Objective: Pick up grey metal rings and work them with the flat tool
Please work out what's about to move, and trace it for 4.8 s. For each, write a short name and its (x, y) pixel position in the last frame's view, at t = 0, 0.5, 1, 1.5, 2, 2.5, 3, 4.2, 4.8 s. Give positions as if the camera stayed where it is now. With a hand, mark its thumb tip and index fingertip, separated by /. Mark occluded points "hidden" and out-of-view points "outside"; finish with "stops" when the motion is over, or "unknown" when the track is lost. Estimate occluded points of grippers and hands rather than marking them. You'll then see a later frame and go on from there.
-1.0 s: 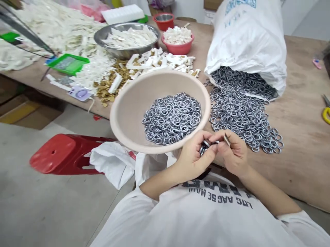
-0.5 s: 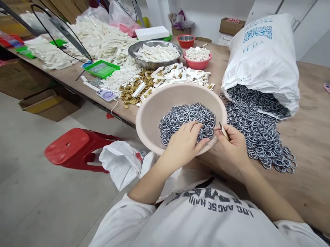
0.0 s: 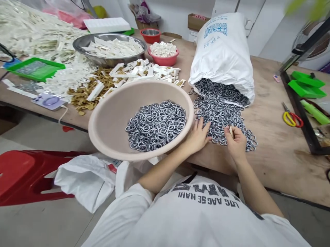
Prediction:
flat blade tool with pale handle: (232, 132) (231, 139) (233, 138) (232, 141) (232, 142) (230, 141) (233, 142) (230, 154) (231, 148)
grey metal ring: hidden hidden (219, 134) (223, 139) (221, 137) (221, 145) (222, 146) (225, 148) (223, 145)
left hand: (211, 138)/(210, 125) (214, 135)/(216, 132) (221, 135)/(218, 133) (225, 139)/(221, 138) (219, 142)/(223, 137) (225, 145)/(221, 140) (227, 145)/(225, 143) (227, 148)/(219, 139) (226, 150)/(220, 145)
right hand: (225, 130)/(225, 132) (227, 138)/(225, 138) (226, 137)/(225, 138) (226, 140)/(225, 142) (227, 140)/(224, 139) (223, 141)/(223, 142) (224, 142)/(224, 142) (226, 156)/(229, 158) (223, 148)/(225, 149)

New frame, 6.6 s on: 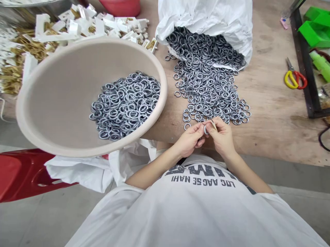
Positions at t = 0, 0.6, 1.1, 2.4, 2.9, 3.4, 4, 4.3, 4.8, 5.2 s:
flat blade tool with pale handle: (214, 126) (215, 127) (203, 134) (215, 124) (203, 134) (206, 125) (218, 123) (210, 130) (209, 130) (211, 128)
handful of grey metal rings: hidden hidden hidden hidden hidden (181, 133) hidden hidden hidden (195, 140)
grey metal ring: hidden hidden hidden (201, 129) (201, 127) (187, 124) hidden hidden hidden hidden
grey metal ring: hidden hidden hidden hidden hidden hidden (206, 121) (200, 127) (201, 130) (198, 131)
left hand: (207, 125)/(210, 130) (205, 123)/(203, 134) (202, 121)/(197, 132) (201, 123)/(200, 133) (201, 121)/(199, 132) (186, 119)/(188, 126) (195, 123)/(197, 124) (202, 126)/(204, 127) (200, 126)/(200, 136) (199, 124)/(198, 139)
right hand: (206, 125)/(203, 125) (208, 127)/(205, 127) (200, 136)/(205, 140) (208, 127)/(206, 126) (201, 136)/(204, 138) (204, 127)/(205, 125) (208, 123)/(208, 125) (203, 131)/(203, 131) (200, 135)/(200, 125) (204, 131)/(203, 130)

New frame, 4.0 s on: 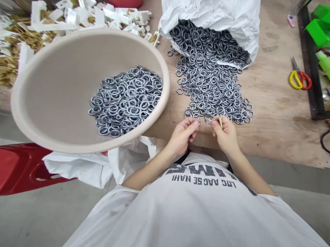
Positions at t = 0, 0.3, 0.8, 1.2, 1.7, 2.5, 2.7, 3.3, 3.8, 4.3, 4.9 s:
flat blade tool with pale handle: (221, 122) (213, 129) (212, 129) (214, 127) (207, 130) (212, 124) (211, 129) (214, 125) (205, 135) (214, 122) (193, 125)
handful of grey metal rings: hidden hidden hidden (197, 139) hidden hidden hidden (200, 142) (195, 140) (196, 146) (168, 131)
grey metal ring: (209, 120) (203, 125) (204, 128) (200, 130) (200, 132) hidden hidden hidden hidden hidden hidden
grey metal ring: hidden hidden hidden hidden hidden (202, 122) (200, 126) (206, 135) (200, 130) (200, 139) hidden
left hand: (198, 122)/(199, 123) (205, 124)/(206, 126) (203, 125)/(202, 134) (202, 122)/(201, 138) (200, 123)/(198, 139) (196, 125)/(194, 129) (201, 124)/(200, 128) (206, 128)/(203, 137) (200, 125)/(196, 134) (200, 130)/(197, 141) (169, 122)/(170, 126)
right hand: (211, 122)/(211, 124) (205, 129)/(205, 130) (203, 134)/(203, 124) (207, 130)/(206, 129) (206, 132)/(207, 137) (204, 124)/(203, 124) (203, 129)/(203, 129) (209, 127)/(207, 128) (202, 138)/(205, 142) (212, 126)/(211, 131) (195, 127)/(193, 125)

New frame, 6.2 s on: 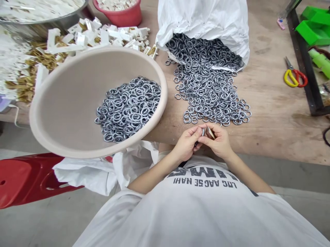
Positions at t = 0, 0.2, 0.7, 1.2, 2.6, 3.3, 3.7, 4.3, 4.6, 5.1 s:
left hand: (202, 128)/(205, 135) (203, 129)/(206, 133) (200, 126)/(198, 137) (199, 127)/(198, 137) (200, 129)/(199, 138) (200, 131)/(199, 139) (203, 132)/(202, 141) (203, 132)/(202, 140) (203, 131)/(202, 139) (201, 127)/(200, 138)
right hand: (199, 138)/(200, 128) (200, 136)/(200, 130) (204, 134)/(204, 137) (202, 137)/(204, 142) (201, 138)/(202, 134) (201, 139)/(202, 136) (202, 139)/(202, 133) (202, 137)/(201, 133) (201, 134)/(202, 134) (204, 129)/(205, 130)

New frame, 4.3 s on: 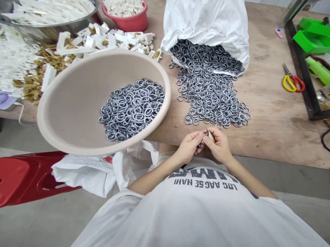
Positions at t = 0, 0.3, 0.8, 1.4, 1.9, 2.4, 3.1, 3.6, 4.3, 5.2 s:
flat blade tool with pale handle: (210, 136) (210, 133) (213, 129) (207, 138) (213, 130) (199, 126) (209, 133) (210, 137) (212, 129) (202, 123)
handful of grey metal rings: (199, 145) (199, 145) (198, 144) (197, 143) (196, 145) (186, 143) (141, 111) hidden hidden hidden
left hand: (205, 132)/(204, 141) (205, 132)/(204, 140) (203, 128)/(202, 139) (203, 127)/(200, 137) (201, 131)/(199, 141) (190, 131)/(193, 133) (153, 114)/(153, 106) (199, 134)/(199, 139) (203, 129)/(203, 141) (193, 130)/(195, 142)
right hand: (203, 137)/(203, 134) (203, 135)/(204, 135) (206, 130)/(207, 131) (202, 142)/(209, 146) (206, 132)/(207, 131) (198, 127)/(198, 125) (202, 133)/(203, 136) (202, 137)/(204, 140) (203, 131)/(201, 130) (197, 125)/(198, 123)

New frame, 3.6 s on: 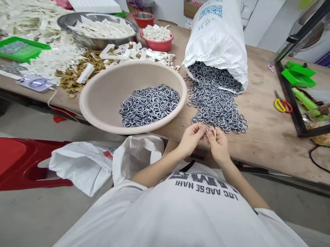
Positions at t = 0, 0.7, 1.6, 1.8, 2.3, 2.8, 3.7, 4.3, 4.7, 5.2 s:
flat blade tool with pale handle: (214, 132) (216, 128) (207, 124) (196, 125) (203, 124) (209, 124) (204, 129) (200, 127) (209, 124) (216, 127)
grey metal ring: (207, 132) (209, 133) (200, 132) (189, 130) hidden hidden hidden hidden hidden hidden
grey metal ring: hidden hidden hidden hidden (199, 125) (204, 124) (200, 121) (186, 124) hidden hidden
left hand: (207, 127)/(205, 134) (209, 126)/(208, 137) (201, 126)/(200, 137) (190, 125)/(193, 127) (194, 120)/(194, 121) (204, 119)/(204, 128) (200, 116)/(198, 129) (187, 118)/(189, 124) (202, 123)/(204, 123) (209, 124)/(208, 131)
right hand: (208, 131)/(209, 135) (208, 129)/(206, 128) (203, 125)/(204, 125) (198, 126)/(197, 124) (202, 125)/(202, 125) (203, 126)/(204, 122) (201, 132)/(204, 136) (200, 128)/(200, 126) (205, 122)/(205, 127) (210, 127)/(206, 126)

